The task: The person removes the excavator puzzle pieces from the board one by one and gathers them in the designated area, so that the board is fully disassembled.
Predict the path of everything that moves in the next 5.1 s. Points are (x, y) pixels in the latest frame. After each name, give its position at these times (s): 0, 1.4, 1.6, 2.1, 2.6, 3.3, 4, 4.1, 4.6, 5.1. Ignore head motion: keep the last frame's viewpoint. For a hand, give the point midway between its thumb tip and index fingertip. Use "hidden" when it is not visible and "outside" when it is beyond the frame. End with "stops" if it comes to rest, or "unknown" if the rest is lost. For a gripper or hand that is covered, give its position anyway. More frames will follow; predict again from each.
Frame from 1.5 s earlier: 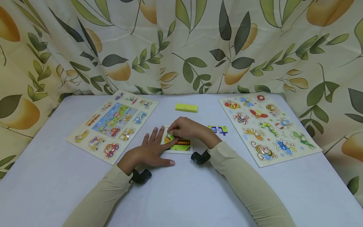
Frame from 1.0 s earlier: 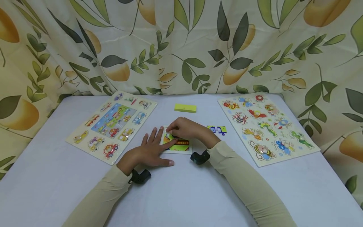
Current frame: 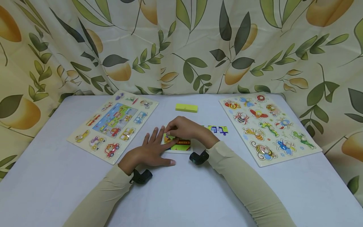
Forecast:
green and orange jigsaw piece: (170, 136) (186, 134) (191, 136) (199, 137) (201, 139) stops
right hand: (173, 134) (191, 130) (195, 130) (204, 132) (206, 136) (206, 132) (199, 128) (197, 128) (190, 129) (185, 129)

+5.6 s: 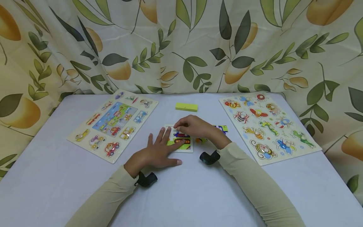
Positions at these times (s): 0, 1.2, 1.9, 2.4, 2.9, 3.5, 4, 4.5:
purple and red jigsaw piece: (178, 136) (178, 135) (180, 132) (187, 132) (198, 132) (207, 136) (213, 138) (214, 141)
right hand: (183, 129) (181, 129) (184, 128) (192, 126) (203, 127) (213, 130) (218, 134) (219, 132)

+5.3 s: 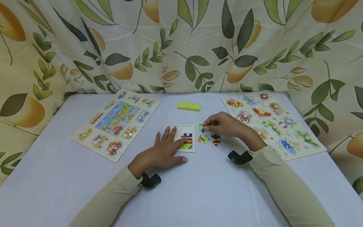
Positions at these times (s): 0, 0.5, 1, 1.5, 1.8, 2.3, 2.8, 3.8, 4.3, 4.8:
red and black striped jigsaw piece: (188, 136) (188, 136) (188, 136) (188, 136) (188, 136) (187, 136) (187, 136) (193, 135) (203, 134) (216, 134)
right hand: (211, 128) (204, 128) (198, 129) (192, 129) (191, 130) (189, 130) (191, 132) (197, 132) (208, 129) (220, 129)

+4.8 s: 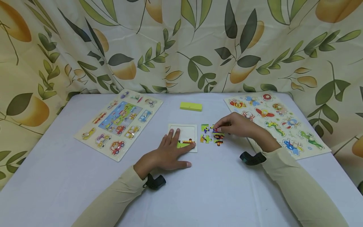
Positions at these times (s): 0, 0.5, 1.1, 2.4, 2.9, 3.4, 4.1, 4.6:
red and black striped jigsaw piece: (219, 134) (228, 136) (229, 139) stops
right hand: (223, 129) (232, 132) (234, 135) (235, 131) (228, 127) (213, 122) (191, 129) (182, 134)

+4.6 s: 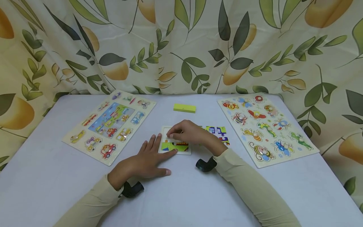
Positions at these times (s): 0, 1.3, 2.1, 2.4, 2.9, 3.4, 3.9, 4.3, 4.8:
green jigsaw corner piece with blue triangle: (166, 147) (166, 147) (165, 146) (168, 142) (178, 141) (188, 143) (196, 148) (198, 151) (198, 152)
right hand: (175, 136) (171, 138) (170, 140) (172, 137) (183, 135) (194, 136) (201, 142) (203, 146) (203, 147)

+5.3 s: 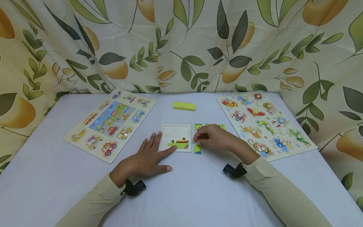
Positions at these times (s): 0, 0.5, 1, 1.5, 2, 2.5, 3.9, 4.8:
lime green jigsaw edge piece: (175, 144) (175, 144) (175, 144) (175, 144) (176, 145) (176, 145) (185, 141) (202, 146)
left hand: (180, 157) (183, 155) (190, 156) stops
right hand: (202, 143) (198, 138) (189, 135) (184, 137) (182, 138) (180, 139) (190, 136) (207, 141)

